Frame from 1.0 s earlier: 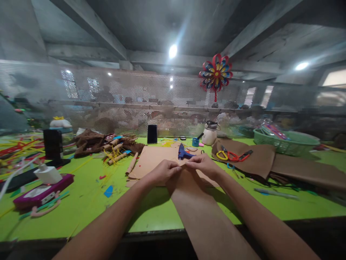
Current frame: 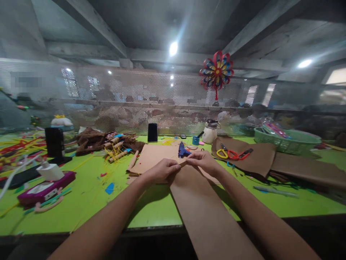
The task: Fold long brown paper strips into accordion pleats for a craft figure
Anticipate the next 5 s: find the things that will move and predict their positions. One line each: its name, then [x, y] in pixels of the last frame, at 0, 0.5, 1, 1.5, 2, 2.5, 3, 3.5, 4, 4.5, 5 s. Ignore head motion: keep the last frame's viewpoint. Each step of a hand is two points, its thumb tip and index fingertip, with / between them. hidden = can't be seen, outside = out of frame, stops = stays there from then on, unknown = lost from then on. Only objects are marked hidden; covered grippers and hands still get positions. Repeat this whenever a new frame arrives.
long brown paper strip: [203, 213] [200, 211] [201, 212] [199, 215] [200, 217] [207, 223] [212, 218] [203, 217] [202, 211] [201, 211] [199, 207]
left hand: [183, 167]/[178, 175] [181, 165]/[179, 171] [182, 166]/[179, 171] [181, 167]/[175, 176] [183, 171]/[180, 175] [184, 169]/[175, 179] [179, 173]/[177, 180] [176, 169]/[172, 174] [174, 169]/[173, 175] [177, 167]/[173, 175] [179, 171]/[179, 175]
right hand: [188, 161]/[188, 163] [189, 162]/[185, 159] [188, 162]/[187, 164] [188, 163]/[189, 167] [184, 170]/[184, 173] [187, 166]/[193, 172] [191, 159]/[194, 164] [192, 155]/[197, 165] [195, 153]/[189, 157] [189, 161]/[187, 161] [192, 166]/[183, 159]

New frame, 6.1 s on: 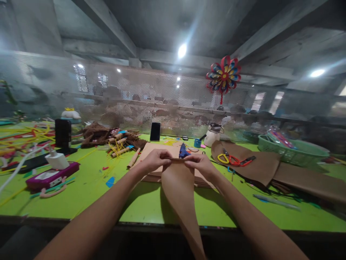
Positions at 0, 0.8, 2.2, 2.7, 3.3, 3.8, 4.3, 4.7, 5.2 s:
long brown paper strip: [184, 208] [186, 210] [186, 213] [185, 215] [185, 216] [185, 217] [183, 218] [183, 215] [188, 215]
left hand: [173, 161]/[172, 161] [177, 169]/[179, 172] [179, 166]/[180, 169] [179, 166]/[179, 171] [173, 167]/[171, 172] [170, 168]/[172, 171] [177, 164]/[177, 170] [173, 166]/[182, 164] [175, 166]/[184, 163]
right hand: [187, 164]/[184, 161] [184, 165]/[182, 163] [184, 166]/[183, 159] [182, 170]/[179, 164] [183, 167]/[182, 165] [184, 168]/[184, 165] [183, 167]/[185, 171] [182, 167]/[181, 167] [183, 166]/[182, 166]

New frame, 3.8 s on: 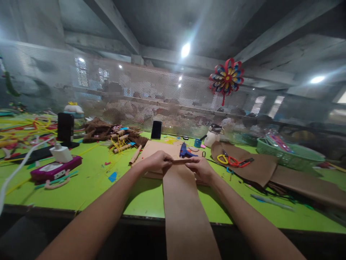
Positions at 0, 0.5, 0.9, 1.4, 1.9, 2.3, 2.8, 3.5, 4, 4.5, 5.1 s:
long brown paper strip: [185, 212] [183, 213] [183, 210] [188, 211] [195, 210] [195, 209] [196, 209] [193, 198] [189, 158] [195, 195] [181, 193]
left hand: [172, 165]/[174, 168] [179, 162]/[178, 168] [175, 164]/[183, 162] [177, 164]/[185, 162] [181, 166]/[187, 164] [182, 165]/[185, 167] [182, 164]/[181, 167] [171, 150]/[171, 150] [155, 130]/[154, 131] [188, 213]/[197, 203] [180, 153]/[181, 150]
right hand: [186, 166]/[185, 163] [184, 165]/[186, 169] [184, 165]/[182, 165] [184, 164]/[183, 165] [184, 163]/[183, 162] [184, 163]/[182, 161] [184, 162]/[183, 162] [184, 172]/[181, 170] [215, 167]/[212, 166] [196, 163]/[194, 160] [203, 154]/[199, 146]

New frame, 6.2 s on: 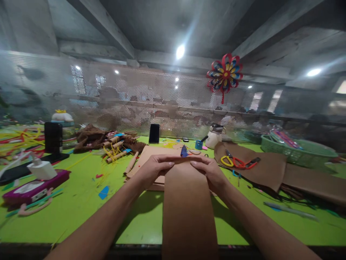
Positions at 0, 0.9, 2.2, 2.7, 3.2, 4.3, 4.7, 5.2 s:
long brown paper strip: [188, 212] [185, 215] [186, 220] [187, 220] [190, 228] [184, 243] [184, 243] [184, 247]
left hand: [175, 165]/[180, 159] [174, 167]/[179, 163] [173, 169]/[175, 166] [172, 171]/[177, 166] [168, 180]/[168, 182] [178, 181]/[176, 181] [177, 180]/[175, 181] [169, 179]/[171, 181]
right hand: [193, 165]/[189, 158] [192, 168]/[190, 162] [191, 170]/[192, 166] [192, 171]/[192, 166] [188, 179]/[188, 178] [182, 180]/[182, 180] [183, 180]/[183, 181] [190, 180]/[188, 182]

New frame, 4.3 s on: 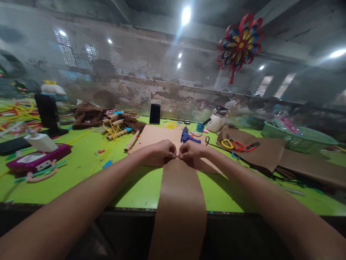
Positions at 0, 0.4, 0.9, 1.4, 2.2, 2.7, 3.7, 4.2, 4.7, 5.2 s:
long brown paper strip: [181, 208] [181, 208] [180, 211] [179, 210] [182, 211] [185, 213] [186, 216] [186, 214] [182, 208] [182, 202]
left hand: [177, 159]/[175, 159] [177, 157]/[174, 158] [168, 157]/[170, 159] [165, 159]/[169, 160] [175, 159]/[175, 160] [178, 158]/[176, 160] [175, 161]/[173, 163] [175, 155]/[174, 161] [185, 156]/[173, 162] [181, 154]/[178, 160]
right hand: [181, 158]/[181, 158] [183, 158]/[182, 159] [189, 158]/[187, 160] [193, 160]/[191, 161] [181, 160]/[178, 160] [181, 159]/[180, 159] [187, 162]/[188, 164] [186, 165]/[189, 165] [192, 161]/[189, 162] [185, 154]/[186, 157]

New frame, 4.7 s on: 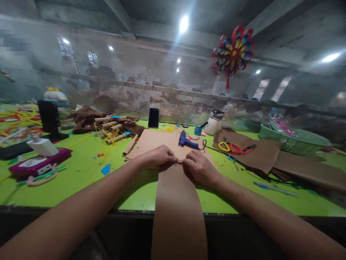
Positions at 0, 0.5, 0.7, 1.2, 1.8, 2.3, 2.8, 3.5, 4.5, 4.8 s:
long brown paper strip: [179, 211] [178, 204] [181, 204] [184, 197] [185, 199] [187, 198] [193, 200] [207, 201] [194, 193] [193, 199]
left hand: [181, 160]/[171, 165] [178, 158]/[175, 163] [178, 159]/[175, 165] [182, 159]/[177, 167] [177, 157]/[171, 164] [181, 158]/[177, 165] [181, 161]/[167, 168] [179, 162]/[174, 169] [176, 153]/[174, 156] [184, 162]/[186, 165]
right hand: [188, 165]/[186, 165] [182, 158]/[182, 161] [180, 160]/[180, 161] [183, 160]/[184, 164] [196, 146]/[193, 153] [183, 156]/[185, 160] [185, 155]/[188, 160] [196, 148]/[197, 153] [202, 144]/[193, 137] [194, 167]/[187, 164]

